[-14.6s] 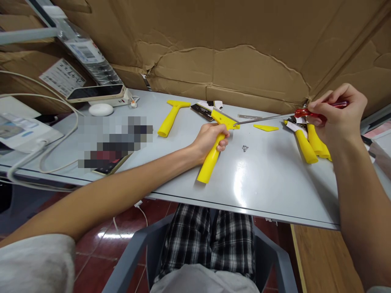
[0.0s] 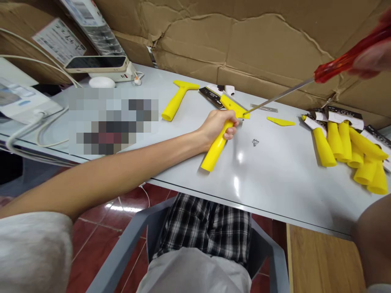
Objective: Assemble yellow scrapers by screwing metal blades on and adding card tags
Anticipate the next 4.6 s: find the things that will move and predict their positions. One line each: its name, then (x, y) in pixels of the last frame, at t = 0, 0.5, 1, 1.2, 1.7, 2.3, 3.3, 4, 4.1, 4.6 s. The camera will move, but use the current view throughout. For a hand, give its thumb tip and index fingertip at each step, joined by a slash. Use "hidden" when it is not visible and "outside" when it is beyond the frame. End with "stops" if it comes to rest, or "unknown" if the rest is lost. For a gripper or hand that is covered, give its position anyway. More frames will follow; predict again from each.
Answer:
yellow scraper: (224, 134) (224, 134) (223, 124) (225, 131) (222, 131) (224, 131) (225, 131) (235, 124) (237, 128) (231, 129)
red-handled screwdriver: hidden hidden (312, 120) (302, 112) (289, 117) (284, 121) (287, 122) stops
left hand: (237, 121)/(233, 117) (238, 121)/(234, 118) (235, 107)/(229, 108) (239, 114)/(234, 115) (240, 118)/(236, 116) (240, 117)/(237, 115) (241, 108)/(240, 110) (249, 109)/(251, 101) (250, 113)/(244, 93) (255, 119)/(244, 107)

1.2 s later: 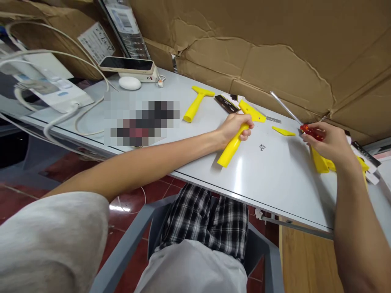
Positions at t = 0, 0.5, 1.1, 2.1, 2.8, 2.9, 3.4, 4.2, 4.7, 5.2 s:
yellow scraper: (239, 135) (237, 135) (239, 135) (241, 135) (248, 130) (249, 133) (244, 134) (239, 138) (241, 144) (243, 148)
red-handled screwdriver: (301, 125) (290, 129) (286, 132) (289, 133) stops
small metal screw: hidden hidden hidden hidden hidden hidden hidden (262, 146) (274, 137) (265, 137)
left hand: (253, 122)/(248, 122) (253, 125)/(250, 124) (254, 125)/(251, 123) (256, 118)/(254, 119) (262, 120)/(263, 113) (262, 123)/(257, 105) (266, 128)/(257, 117) (255, 125)/(255, 124) (262, 134)/(260, 131) (264, 135)/(263, 134)
right hand: (302, 138)/(303, 130) (294, 138)/(294, 131) (290, 139)/(290, 133) (271, 143)/(266, 139) (270, 144)/(267, 142) (270, 144)/(266, 142) (268, 145)/(265, 144) (267, 148)/(262, 146) (274, 137)/(272, 137) (267, 139)/(265, 137)

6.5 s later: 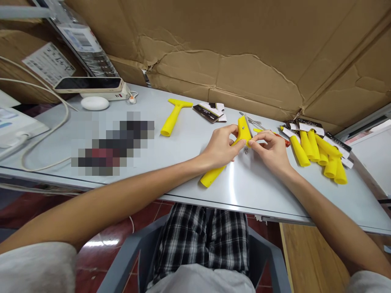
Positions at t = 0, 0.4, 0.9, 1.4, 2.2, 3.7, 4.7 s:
yellow scraper: (227, 155) (228, 156) (227, 139) (223, 131) (222, 129) (227, 141) (234, 150)
left hand: (248, 143)/(244, 140) (245, 143)/(245, 142) (234, 140)/(237, 123) (229, 133)/(233, 118) (227, 131)/(237, 120) (242, 133)/(249, 121) (253, 144)/(251, 132)
right hand: (248, 142)/(251, 143) (250, 145)/(257, 138) (261, 134)/(263, 133) (251, 150)/(242, 149) (253, 150)/(253, 150) (251, 151)/(248, 147) (264, 138)/(259, 136)

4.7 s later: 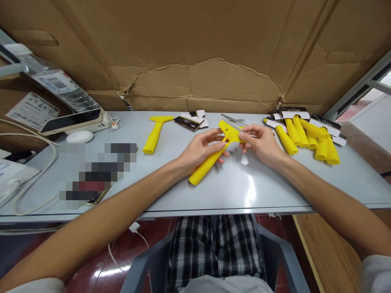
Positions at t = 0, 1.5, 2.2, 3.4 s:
small metal screw: hidden (233, 153) (232, 139) (234, 139)
right hand: (238, 136)/(241, 133) (238, 152)/(234, 154) (233, 139)/(233, 141) (246, 127)/(247, 133)

